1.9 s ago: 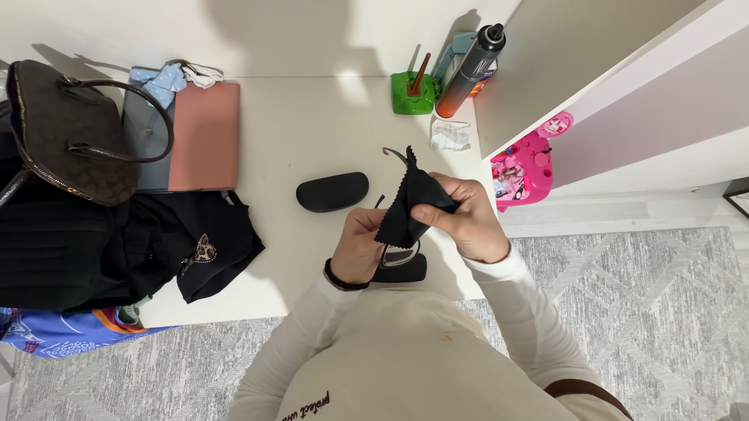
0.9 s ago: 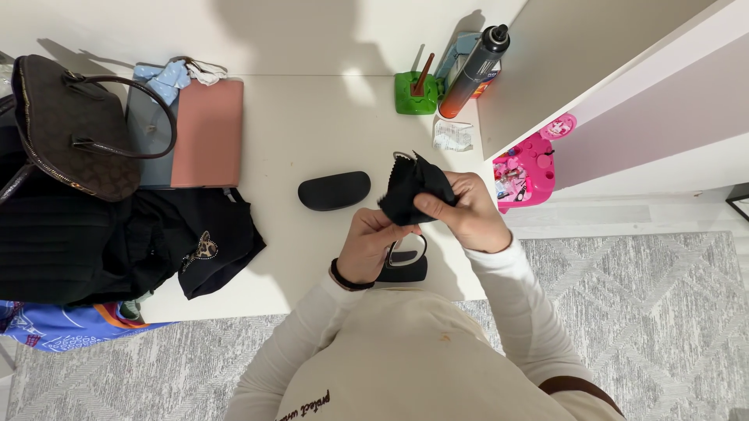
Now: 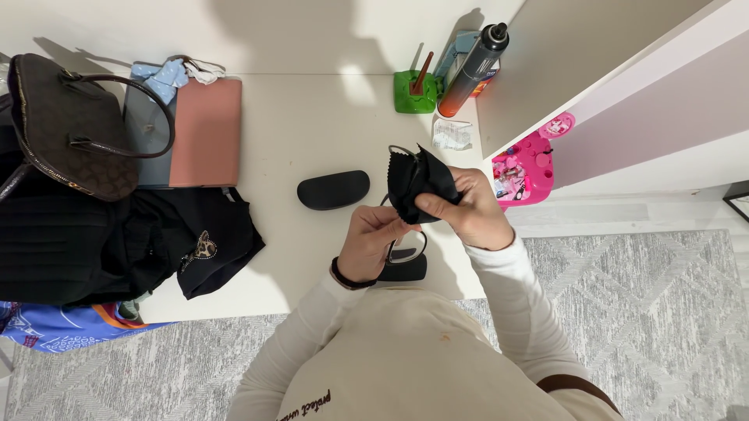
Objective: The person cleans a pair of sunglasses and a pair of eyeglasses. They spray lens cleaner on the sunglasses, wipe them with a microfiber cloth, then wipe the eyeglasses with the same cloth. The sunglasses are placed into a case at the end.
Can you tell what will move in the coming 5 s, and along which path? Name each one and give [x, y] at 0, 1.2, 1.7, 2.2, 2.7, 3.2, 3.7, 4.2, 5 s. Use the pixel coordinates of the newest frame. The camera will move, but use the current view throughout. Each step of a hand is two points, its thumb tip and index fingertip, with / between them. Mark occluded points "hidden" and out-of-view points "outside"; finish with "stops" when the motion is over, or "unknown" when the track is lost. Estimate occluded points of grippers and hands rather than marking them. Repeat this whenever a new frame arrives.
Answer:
black-framed eyeglasses: [406, 227] [404, 230] [410, 230] [412, 230] [420, 223] [413, 221] [422, 234] [427, 213] [407, 204]
black microfiber cloth: [419, 184] hidden [437, 199] [461, 189] [442, 217] [442, 217] [442, 217] [442, 217] [437, 233]
left hand: [414, 220]/[414, 229] [406, 220]/[406, 229] [411, 223]/[412, 235] [411, 235]/[409, 248] [416, 223]/[417, 243] [408, 221]/[414, 227] [333, 225]/[390, 217] [377, 215]/[374, 197] [359, 205]/[354, 201]
right hand: [420, 198]/[425, 199] [406, 210]/[418, 214] [431, 210]/[444, 208] [457, 201]/[473, 205] [423, 211]/[424, 242] [413, 221]/[413, 228] [482, 179]/[490, 175] [549, 182]/[546, 195] [453, 222]/[462, 236]

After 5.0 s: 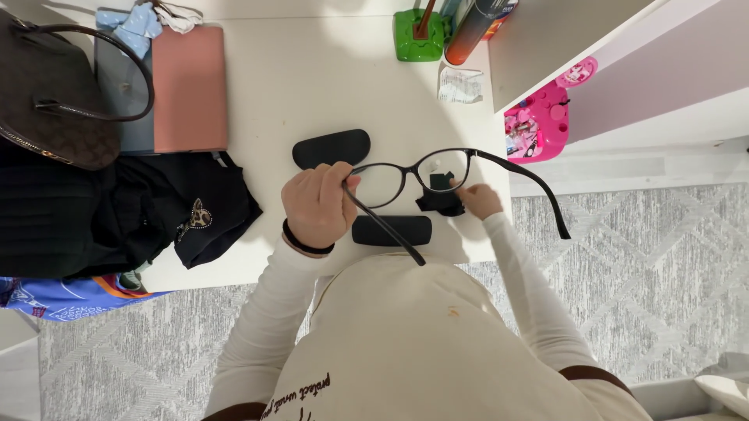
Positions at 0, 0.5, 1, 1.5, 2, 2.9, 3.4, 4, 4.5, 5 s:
black-framed eyeglasses: [411, 172] [414, 174] [422, 175] [411, 152] [422, 151] [415, 161] [420, 163] [431, 173] [427, 175] [417, 179]
black microfiber cloth: [441, 196] [441, 190] [490, 197] [549, 149] [402, 171] [531, 168] [504, 197] [420, 202] [406, 206] [406, 218]
left hand: [356, 175]/[351, 169] [359, 174]/[356, 170] [367, 171]/[363, 169] [364, 167]/[359, 161] [365, 180]/[376, 169] [371, 153]/[360, 176] [379, 155]/[367, 175] [392, 189]/[378, 178] [383, 203]/[370, 185] [371, 203]/[362, 185]
right hand: [457, 183]/[466, 197] [452, 172]/[458, 173] [507, 161]/[514, 179] [594, 117]/[592, 136] [393, 208]/[392, 176] [547, 122]/[546, 140] [513, 178]/[527, 195] [423, 190]/[409, 201] [418, 206]/[396, 203] [401, 228]/[395, 223]

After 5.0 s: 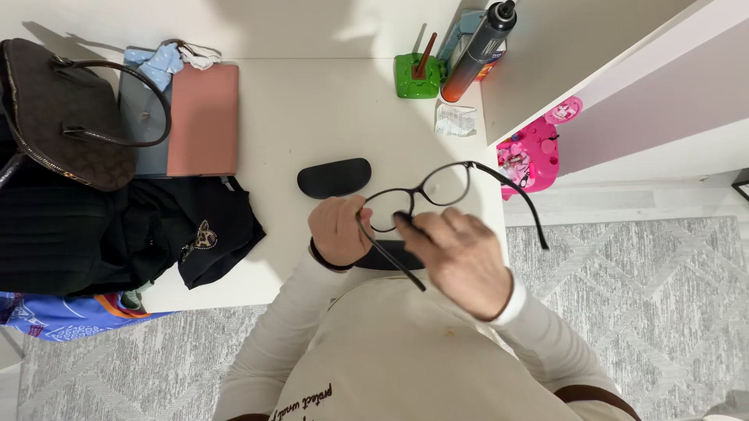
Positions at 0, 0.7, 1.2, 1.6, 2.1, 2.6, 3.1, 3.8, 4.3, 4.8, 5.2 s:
black-framed eyeglasses: [417, 192] [425, 195] [402, 192] [401, 196] [398, 199] [401, 207] [394, 206] [395, 208] [401, 191] [397, 203] [384, 203]
black microfiber cloth: [407, 222] [398, 219] [444, 188] [444, 182] [437, 202] [446, 192] [428, 213] [442, 205] stops
left hand: [375, 213]/[366, 199] [378, 213]/[372, 198] [356, 207]/[350, 196] [353, 212]/[350, 201] [349, 220]/[347, 205] [354, 226]/[352, 212] [348, 216]/[351, 206] [349, 213]/[351, 205] [355, 207]/[358, 199] [337, 195]/[357, 181] [333, 188]/[349, 182]
right hand: [403, 236]/[397, 231] [398, 229]/[390, 229] [430, 200]/[427, 185] [424, 196]/[427, 185] [424, 213]/[415, 199] [432, 209]/[421, 193] [422, 222]/[409, 216] [447, 207]/[445, 179] [460, 177]/[454, 177] [450, 193]/[446, 174] [436, 195]/[416, 186]

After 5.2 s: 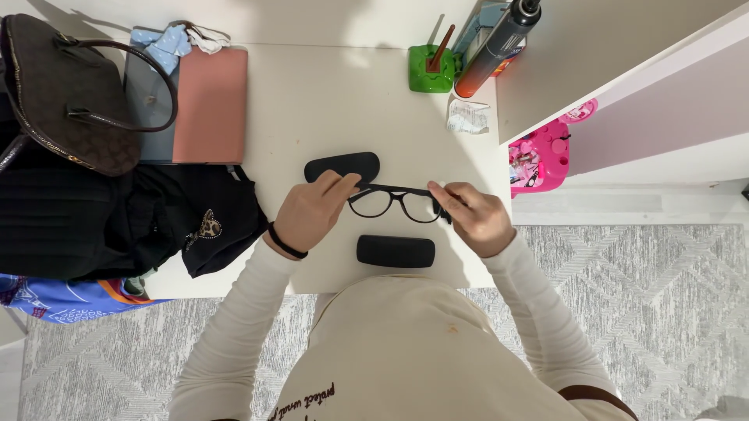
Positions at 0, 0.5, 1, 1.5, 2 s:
black-framed eyeglasses: [397, 199] [392, 197] [383, 200] [376, 204] [372, 198]
left hand: [345, 181]/[361, 175] [383, 194]/[365, 168] [375, 205]/[369, 213] [365, 203]/[361, 210] [365, 198]/[358, 200]
right hand: [450, 192]/[430, 182] [375, 211]/[375, 210] [361, 226]/[354, 219] [359, 233]/[360, 216] [385, 222]/[380, 222]

